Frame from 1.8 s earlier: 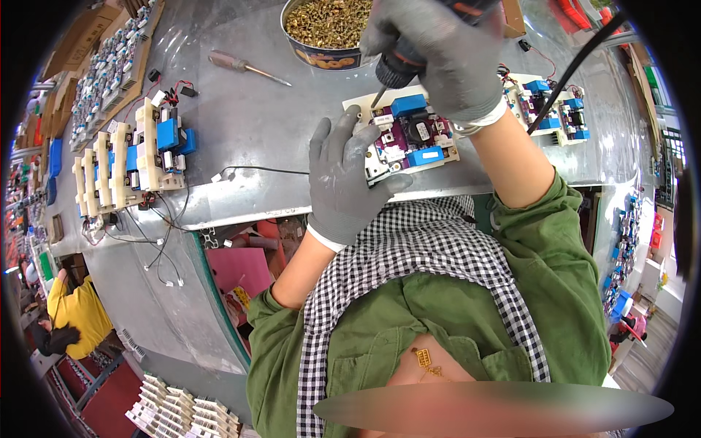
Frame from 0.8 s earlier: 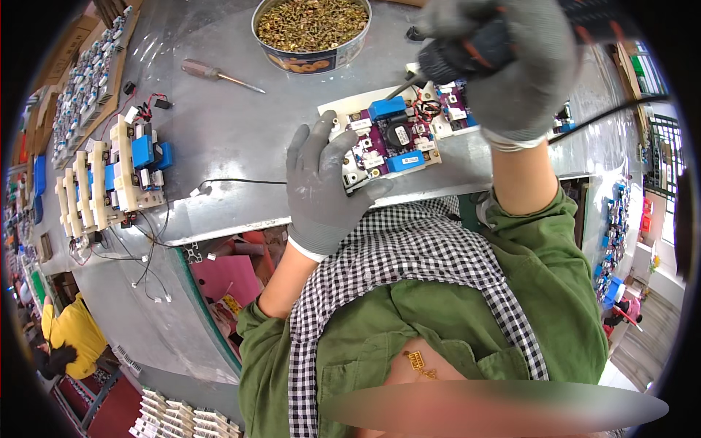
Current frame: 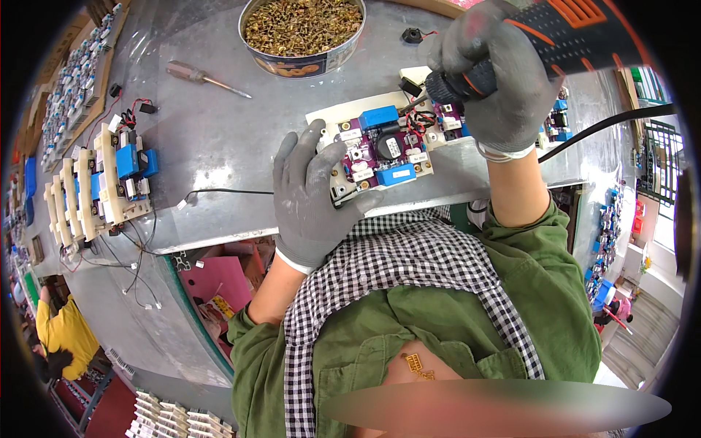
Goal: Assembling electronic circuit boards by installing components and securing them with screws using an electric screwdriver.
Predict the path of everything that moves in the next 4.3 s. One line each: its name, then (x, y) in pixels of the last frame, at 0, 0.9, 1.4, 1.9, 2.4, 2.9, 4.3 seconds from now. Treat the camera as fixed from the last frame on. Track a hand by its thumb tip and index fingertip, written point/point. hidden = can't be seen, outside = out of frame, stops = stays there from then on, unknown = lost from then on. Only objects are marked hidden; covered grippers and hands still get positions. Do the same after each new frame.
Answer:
orange and black electric screwdriver: (526, 49) (570, 158) (574, 179) (593, 105) (552, 79) (570, 85) (573, 64)
purple circuit board on cream base: (370, 147) (366, 146) (365, 147) (250, 154) (117, 179) (85, 168) (93, 175)
purple circuit board on cream base: (121, 172) (121, 172) (121, 172) (121, 172) (121, 172) (66, 192) (64, 190)
purple circuit board on cream base: (89, 193) (89, 193) (89, 193) (89, 193) (89, 193) (59, 209) (55, 211)
purple circuit board on cream base: (71, 199) (71, 199) (71, 199) (71, 199) (71, 199) (52, 220) (48, 222)
purple circuit board on cream base: (60, 209) (60, 209) (60, 209) (60, 209) (60, 209) (46, 232) (44, 234)
purple circuit board on cream base: (51, 215) (51, 215) (51, 215) (51, 215) (51, 215) (42, 239) (40, 244)
left hand: (378, 191)/(337, 140) (372, 186)/(331, 138) (376, 188)/(341, 140) (276, 165)/(266, 167) (166, 153)/(158, 136) (119, 141)/(106, 123) (275, 11)/outside
right hand: (474, 18)/(470, 34) (522, 174)/(492, 146) (522, 195)/(495, 168) (591, 91)/(569, 66) (525, 59)/(522, 31) (549, 64)/(531, 49) outside

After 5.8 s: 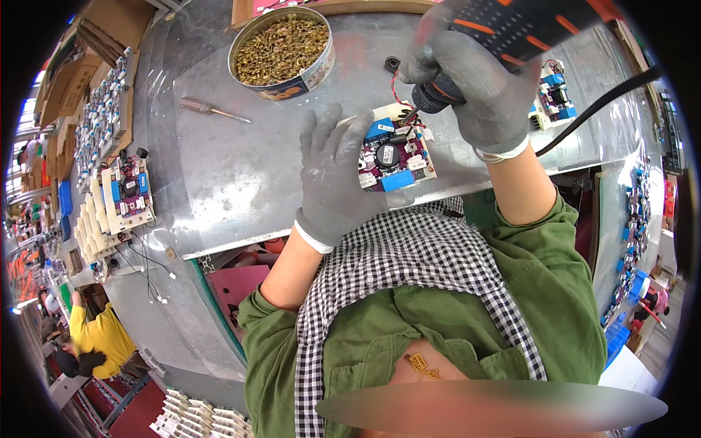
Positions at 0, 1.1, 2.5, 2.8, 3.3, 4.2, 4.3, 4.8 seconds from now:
orange and black electric screwdriver: (493, 44) outside outside (336, 91) (342, 75) (394, 61) (401, 53) (394, 36)
small brass screw: hidden hidden hidden (301, 141) (309, 145) (319, 154) (322, 153) hidden
left hand: (413, 201)/(364, 113) (290, 79)/(280, 43) (294, 116)/(295, 90) (304, 150)/(275, 105) (309, 150)/(269, 103) (321, 154)/(279, 106) (320, 159)/(277, 118) (352, 175)/(322, 127)
right hand: (425, 68)/(435, 52) (394, 29)/(405, 20) outside (321, 10)/outside (324, 5)/outside (339, 10)/outside (319, 25)/(329, 19) (321, 73)/(320, 67)

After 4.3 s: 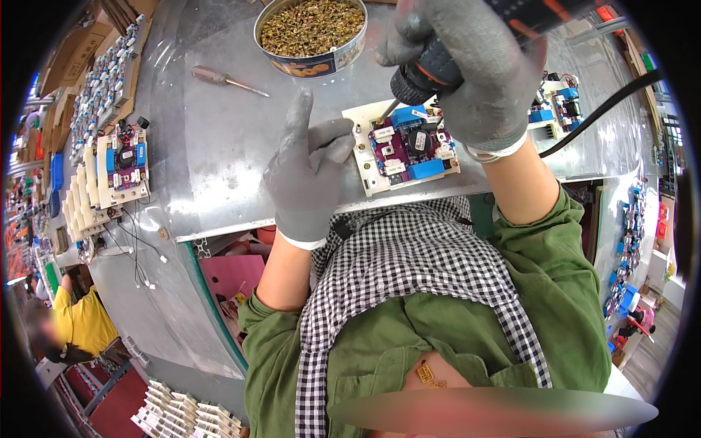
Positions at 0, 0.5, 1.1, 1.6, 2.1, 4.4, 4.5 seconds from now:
orange and black electric screwdriver: (482, 38) (468, 23) (518, 7) outside (575, 101) outside outside
purple circuit board on cream base: (403, 145) (408, 146) (410, 149) (410, 149) (407, 136) (398, 116) (398, 116)
left hand: (345, 141)/(305, 90) (372, 163)/(348, 108) (371, 148)/(325, 87) (377, 145)/(333, 79) (421, 199)/(428, 132) unknown
right hand: outside (385, 42)/(384, 35) outside/(447, 5) (551, 11)/(482, 17) (580, 86)/(582, 32) (390, 6)/outside (383, 4)/outside

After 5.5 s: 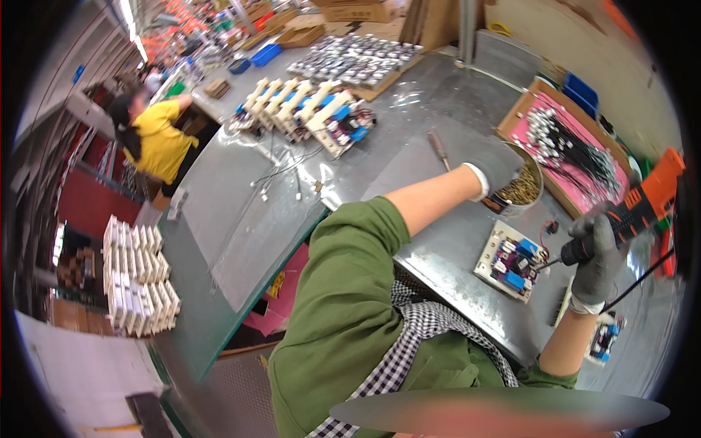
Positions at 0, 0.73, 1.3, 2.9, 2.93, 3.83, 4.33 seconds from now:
orange and black electric screwdriver: (627, 217) (604, 227) (643, 276) (562, 266) (559, 264) (556, 250) (557, 245)
black wire with white connector: hidden hidden hidden (442, 230) (442, 231) (468, 227) (466, 223)
small brass screw: hidden (511, 232) (552, 267) (527, 273) (525, 272) (504, 267) hidden
left hand: (509, 172)/(508, 166) (506, 237)/(519, 211) (551, 254)/(575, 235) (435, 222)/(436, 226) (436, 224)/(435, 228) (480, 275)/(482, 267) (483, 281)/(484, 267)
right hand: (598, 213)/(598, 205) (602, 214)/(604, 202) (666, 265)/(655, 245) (580, 229)/(579, 205) (573, 227)/(578, 208) (504, 203)/(496, 201) (555, 198)/(566, 200)

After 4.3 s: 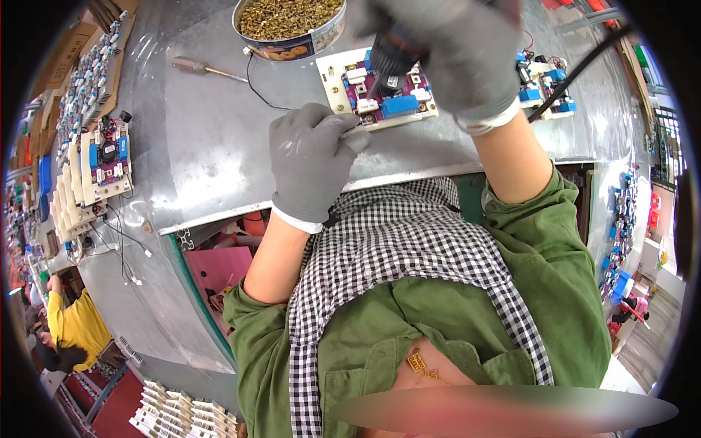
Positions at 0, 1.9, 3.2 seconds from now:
orange and black electric screwdriver: (422, 27) (546, 31) (560, 59)
purple circuit board on cream base: (378, 88) (398, 109) (383, 92)
left hand: (364, 138)/(349, 123) (386, 161)/(361, 122) (374, 137)/(347, 103)
right hand: outside outside/(522, 8) (495, 13)/(496, 27)

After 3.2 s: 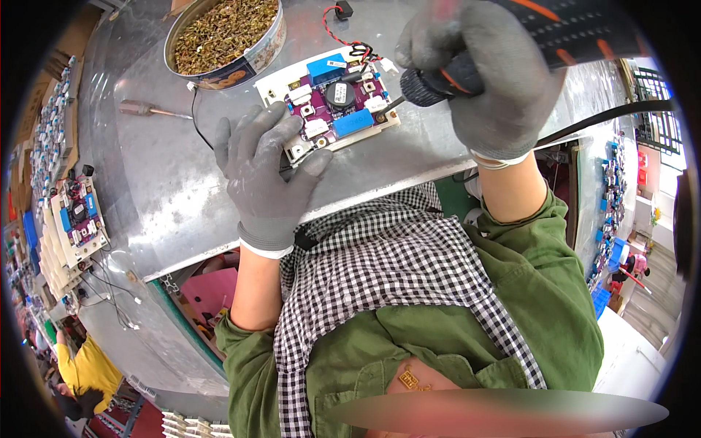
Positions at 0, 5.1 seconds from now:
purple circuit board on cream base: (329, 103) (231, 106)

